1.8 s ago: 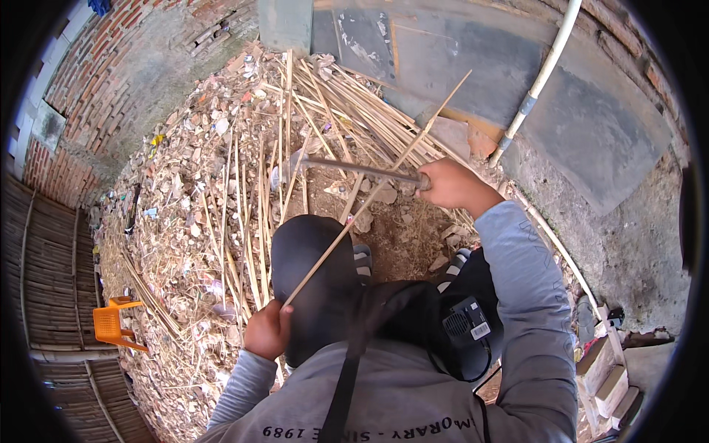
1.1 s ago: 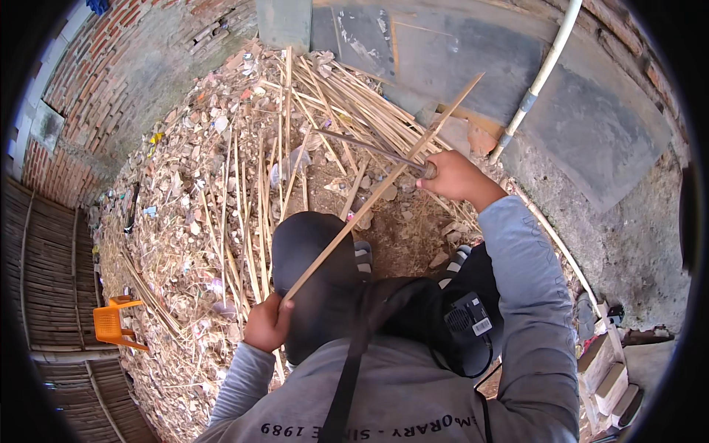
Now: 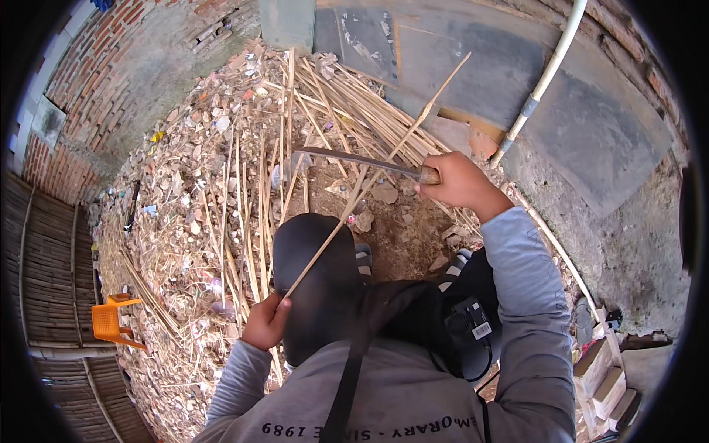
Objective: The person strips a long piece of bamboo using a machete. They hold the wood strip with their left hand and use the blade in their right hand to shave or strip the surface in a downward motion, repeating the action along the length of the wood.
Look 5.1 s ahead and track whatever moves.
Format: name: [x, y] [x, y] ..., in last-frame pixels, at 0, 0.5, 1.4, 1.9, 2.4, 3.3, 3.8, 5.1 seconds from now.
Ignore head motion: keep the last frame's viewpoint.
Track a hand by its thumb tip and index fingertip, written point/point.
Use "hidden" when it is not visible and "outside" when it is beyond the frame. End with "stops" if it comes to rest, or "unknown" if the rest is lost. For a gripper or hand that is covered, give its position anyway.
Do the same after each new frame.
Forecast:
long bamboo strip: [374, 178] [364, 176] [379, 191] [363, 176] [370, 184] [370, 221] [374, 179] [359, 178]
machete: [369, 162] [356, 170] [392, 142] [364, 158] [355, 179] [372, 175] [345, 191] [331, 206]
left hand: [289, 300]/[282, 312] [288, 297]/[283, 310] [291, 297]/[280, 308] [290, 294]/[281, 305] [289, 294]/[279, 305] [278, 308]/[261, 307] [287, 309]/[276, 322] [288, 300]/[283, 314]
right hand: [420, 191]/[430, 172] [416, 199]/[414, 183] [431, 185]/[429, 172] [418, 193]/[417, 177] [422, 197]/[421, 186] [431, 193]/[428, 180] [414, 203]/[413, 188] [403, 209]/[395, 197]

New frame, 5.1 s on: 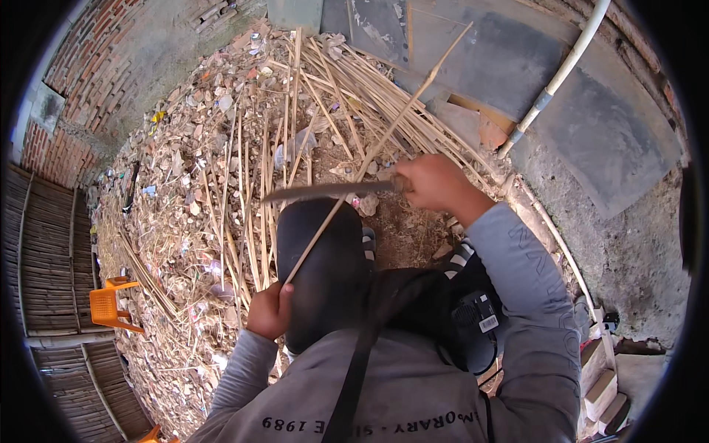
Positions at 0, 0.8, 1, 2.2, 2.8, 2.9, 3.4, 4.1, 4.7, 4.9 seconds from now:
machete: [338, 188] [361, 152] [343, 184] [350, 173] [379, 124] [374, 131] [347, 181] [369, 137] [339, 192] [352, 158]
left hand: [290, 285]/[285, 300] [290, 280]/[282, 292] [289, 281]/[281, 294] [286, 277]/[277, 291] [282, 278]/[275, 280] [278, 278]/[273, 281] [277, 279]/[276, 290] stops
right hand: [413, 195]/[405, 182] [426, 177]/[422, 162] [419, 185]/[414, 171] [425, 179]/[421, 166] [436, 162]/[437, 143] [433, 165]/[435, 147] [417, 192]/[411, 174] [428, 172]/[422, 156] [415, 188]/[409, 176] [416, 181]/[415, 170]

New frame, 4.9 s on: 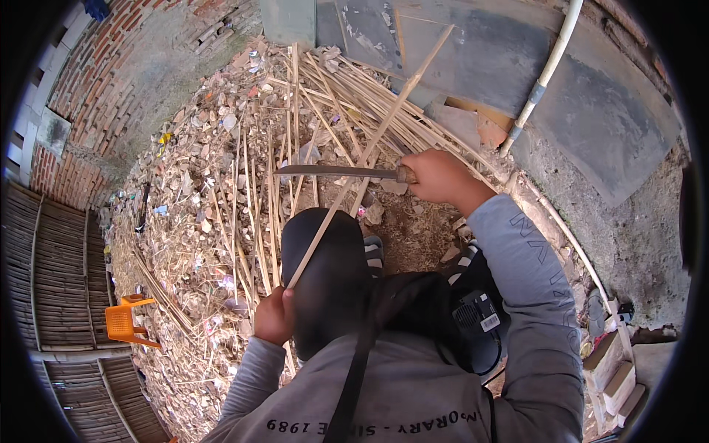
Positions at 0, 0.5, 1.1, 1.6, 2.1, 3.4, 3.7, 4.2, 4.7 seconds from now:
machete: [347, 171] [334, 201] [366, 147] [360, 150] [342, 176] [340, 198] [363, 143] [365, 139] [344, 177]
left hand: [289, 290]/[286, 302] [288, 291]/[285, 303] [289, 287]/[287, 299] [287, 287]/[284, 301] [284, 290]/[284, 303] [282, 299]/[284, 313] [279, 303]/[280, 318] [279, 304]/[279, 318] [276, 307]/[280, 326]
right hand: [411, 187]/[409, 176] [410, 190]/[402, 178] [428, 169]/[426, 157] [422, 174]/[419, 159] [417, 181]/[408, 165] [412, 178]/[408, 170] [430, 164]/[428, 152] [430, 161]/[430, 149] [414, 171]/[411, 165]

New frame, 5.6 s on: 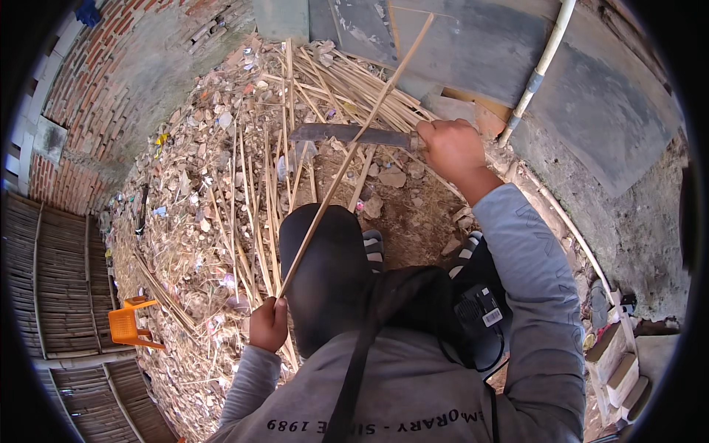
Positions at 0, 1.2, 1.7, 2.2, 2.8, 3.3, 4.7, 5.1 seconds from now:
long bamboo strip: [350, 154] [360, 159] [365, 177] [358, 177] [347, 180] [345, 172] [329, 175] [333, 170]
machete: [359, 134] [367, 119] [365, 131] [376, 127] [362, 142] [339, 175] [360, 136] [360, 137]
left hand: [282, 300]/[280, 313] [280, 299]/[279, 315] [272, 309]/[268, 320] [269, 307]/[268, 320] [266, 318]/[268, 325] [267, 317]/[271, 324] [267, 308]/[258, 312] [275, 300]/[273, 312]
right hand: [430, 143]/[429, 136] [431, 149]/[431, 142] [436, 144]/[433, 138] [435, 141]/[434, 136] [430, 146]/[427, 143] [412, 182]/[407, 171] [435, 147]/[431, 139] [427, 158]/[423, 147]

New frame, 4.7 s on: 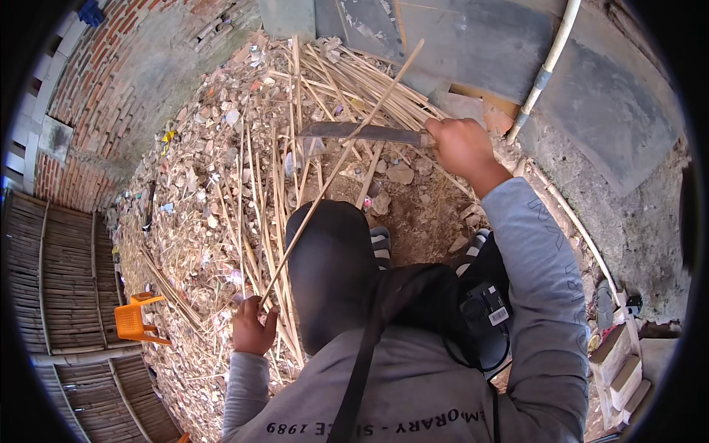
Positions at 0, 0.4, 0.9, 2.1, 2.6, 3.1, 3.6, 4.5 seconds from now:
long bamboo strip: [336, 172] [340, 166] [336, 164] [344, 169] [348, 175] [352, 187] [346, 173] [347, 188]
machete: [367, 132] [367, 133] [360, 131] [350, 144] [368, 119] [380, 122] [334, 187] [360, 159]
left hand: [272, 305]/[263, 309] [281, 297]/[278, 309] [284, 298]/[283, 312] [284, 299]/[280, 314] [277, 303]/[273, 316] [265, 313]/[263, 328] [276, 304]/[278, 320] [257, 318]/[259, 333]
right hand: [442, 143]/[438, 135] [435, 155]/[430, 143] [429, 151]/[426, 135] [420, 159]/[419, 151] [434, 151]/[431, 139] [446, 141]/[444, 132] [406, 168]/[403, 160] [432, 149]/[428, 139]

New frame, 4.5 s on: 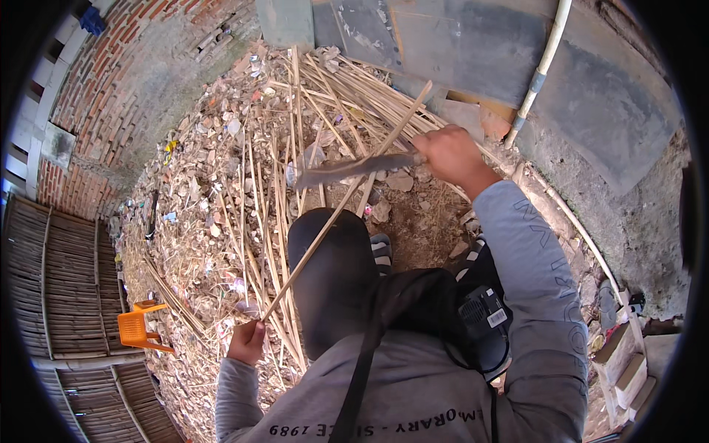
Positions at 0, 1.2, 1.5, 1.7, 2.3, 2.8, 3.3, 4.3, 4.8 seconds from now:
long bamboo strip: [348, 196] [344, 203] [348, 197] [335, 204] [324, 198] [345, 201] [311, 182] [353, 165] [371, 188]
machete: [360, 167] [399, 107] [348, 173] [362, 173] [397, 106] [353, 194] [437, 96] [366, 138] [383, 137]
left hand: [260, 324]/[262, 339] [254, 325]/[252, 341] [259, 320]/[259, 337] [244, 325]/[246, 342] [248, 327]/[251, 343] [250, 324]/[252, 343] [243, 319]/[250, 336] [291, 297]/[290, 311] [296, 300]/[288, 313]
right hand: [430, 157]/[425, 147] [456, 144]/[455, 133] [417, 170]/[415, 161] [426, 161]/[423, 156] [445, 150]/[444, 141] [423, 171]/[414, 165] [472, 138]/[475, 128] [432, 165]/[430, 153] [443, 161]/[439, 149]

